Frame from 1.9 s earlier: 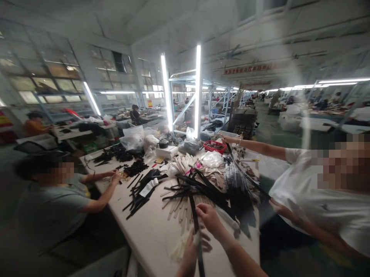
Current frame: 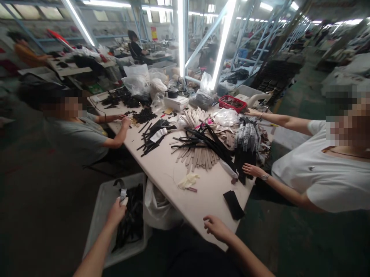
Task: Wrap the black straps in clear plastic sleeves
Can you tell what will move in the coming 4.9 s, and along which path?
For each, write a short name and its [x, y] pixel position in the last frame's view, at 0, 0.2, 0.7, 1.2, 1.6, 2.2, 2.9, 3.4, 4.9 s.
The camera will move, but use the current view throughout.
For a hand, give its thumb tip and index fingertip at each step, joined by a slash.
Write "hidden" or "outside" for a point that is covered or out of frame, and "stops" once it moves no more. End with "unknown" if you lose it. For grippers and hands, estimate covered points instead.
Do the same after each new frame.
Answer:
black strap in clear sleeve: [123, 197] [113, 213] hidden hidden hidden hidden hidden hidden hidden
clear plastic sleeve: hidden hidden hidden [159, 184] [196, 153] [198, 150] [182, 162] [177, 169] [186, 174]
left hand: [129, 200]/[126, 197] [128, 205]/[126, 203] [164, 194]/[164, 188] [161, 183]/[160, 181] [197, 150]/[197, 150] [194, 148]/[196, 153] [179, 164]/[179, 165] [167, 165]/[167, 166] [178, 183]/[178, 182]
right hand: [206, 222]/[202, 220] [207, 204]/[205, 202] unknown

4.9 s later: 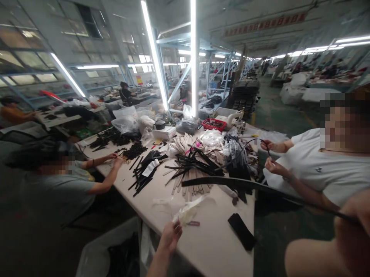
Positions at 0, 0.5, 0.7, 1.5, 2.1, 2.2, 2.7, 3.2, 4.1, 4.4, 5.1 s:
black strap: hidden hidden hidden [208, 236] [208, 238] [209, 238] [211, 243] [208, 237] [205, 244] stops
clear plastic sleeve: [184, 208] [186, 212] [185, 212] [186, 204] [186, 206] [187, 207] [191, 211] [192, 212] [188, 215] [188, 214] [194, 225]
left hand: [177, 220]/[177, 220] [179, 226]/[178, 225] [183, 224]/[180, 223] [190, 205]/[191, 207] [189, 205]/[190, 205] [189, 205]/[190, 205] [198, 214]/[199, 216] [200, 223]/[202, 226] [193, 214]/[197, 217] [197, 219]/[202, 224] [198, 224]/[203, 226]

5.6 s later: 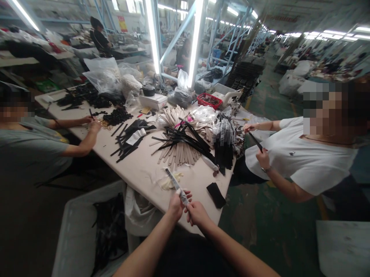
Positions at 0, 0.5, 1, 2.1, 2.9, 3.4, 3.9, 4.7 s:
black strap: [187, 205] [185, 204] [182, 200] [181, 187] [157, 175] [137, 162] stops
clear plastic sleeve: [180, 192] [180, 194] [178, 193] [181, 184] [157, 175] [137, 163] stops
clear plastic sleeve: hidden hidden hidden hidden hidden [193, 171] [184, 180] [167, 178]
left hand: [184, 193]/[186, 193] [183, 192]/[184, 191] [178, 193]/[184, 192] [184, 183]/[186, 184] [159, 173]/[159, 172] [160, 185]/[160, 178] [186, 180]/[187, 180] [170, 181]/[169, 179]
right hand: [186, 203]/[186, 214] [184, 205]/[184, 215] [182, 201]/[183, 208] [176, 174]/[175, 176] [187, 163]/[186, 160] [194, 168]/[196, 166] [190, 183]/[188, 184] [193, 146]/[194, 145]

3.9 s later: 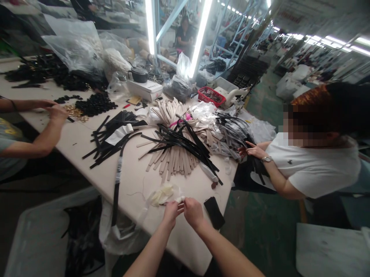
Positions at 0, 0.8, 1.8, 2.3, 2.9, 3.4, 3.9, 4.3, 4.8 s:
black strap: hidden [192, 153] [191, 246] outside outside outside [205, 276] [199, 267] [192, 259]
clear plastic sleeve: [179, 199] [157, 198] [199, 242] [186, 223] [203, 231] [202, 229] [184, 222] [181, 222] [185, 230]
left hand: [182, 200]/[182, 200] [161, 202]/[159, 199] [201, 237]/[198, 236] [183, 221]/[181, 215] [184, 219]/[184, 216] [193, 237]/[196, 231] [188, 231]/[190, 229] [185, 226]/[187, 222] [181, 211]/[185, 210]
right hand: [186, 203]/[184, 205] [192, 154]/[193, 152] [190, 181]/[186, 182] [188, 235]/[184, 237] [201, 247]/[193, 254] [190, 245]/[189, 261] [192, 252]/[188, 260] [190, 249]/[186, 258] [187, 249]/[184, 256]

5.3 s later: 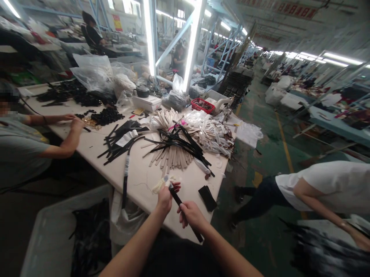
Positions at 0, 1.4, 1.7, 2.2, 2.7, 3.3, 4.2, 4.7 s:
black strap: [181, 205] [185, 197] [185, 199] [185, 205] [190, 197] [180, 176] [138, 159] [136, 159]
clear plastic sleeve: [170, 185] [180, 186] [181, 192] [182, 197] [190, 195] [180, 176] [138, 159] [136, 159]
left hand: [174, 185]/[176, 185] [184, 190]/[188, 191] [183, 187]/[186, 186] [178, 183]/[182, 183] [192, 205]/[194, 207] [181, 165]/[184, 171] [142, 160]/[138, 157] [157, 196]/[160, 187]
right hand: [179, 202]/[178, 210] [185, 199]/[184, 209] [187, 201]/[184, 212] [186, 208]/[184, 217] [190, 177]/[186, 183] [182, 163]/[177, 166] [185, 167]/[183, 167] [186, 151]/[187, 151]

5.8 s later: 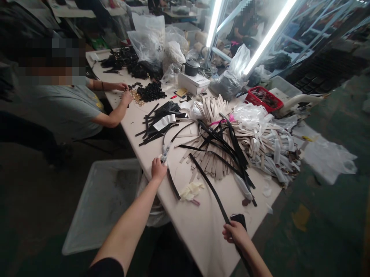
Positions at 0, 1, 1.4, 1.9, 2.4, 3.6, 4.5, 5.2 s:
black strap: [164, 156] [166, 163] stops
black strap: [226, 219] [227, 195] [219, 238] [287, 265] outside outside outside outside
clear plastic sleeve: [164, 156] [166, 163] stops
clear plastic sleeve: hidden [152, 212] [201, 245] [238, 252] outside [244, 252] [219, 234] [227, 254]
left hand: [163, 167]/[162, 160] [150, 217]/[151, 214] [197, 258]/[201, 256] [198, 255]/[200, 256] [284, 274]/[283, 265] [253, 260]/[241, 241] [212, 190]/[204, 176] [230, 261]/[229, 256]
right hand: [224, 226]/[225, 228] [214, 185]/[215, 188] [205, 237]/[201, 234] [281, 246]/[262, 234] outside/[262, 276] [255, 271]/[249, 264] outside [232, 268]/[234, 265]

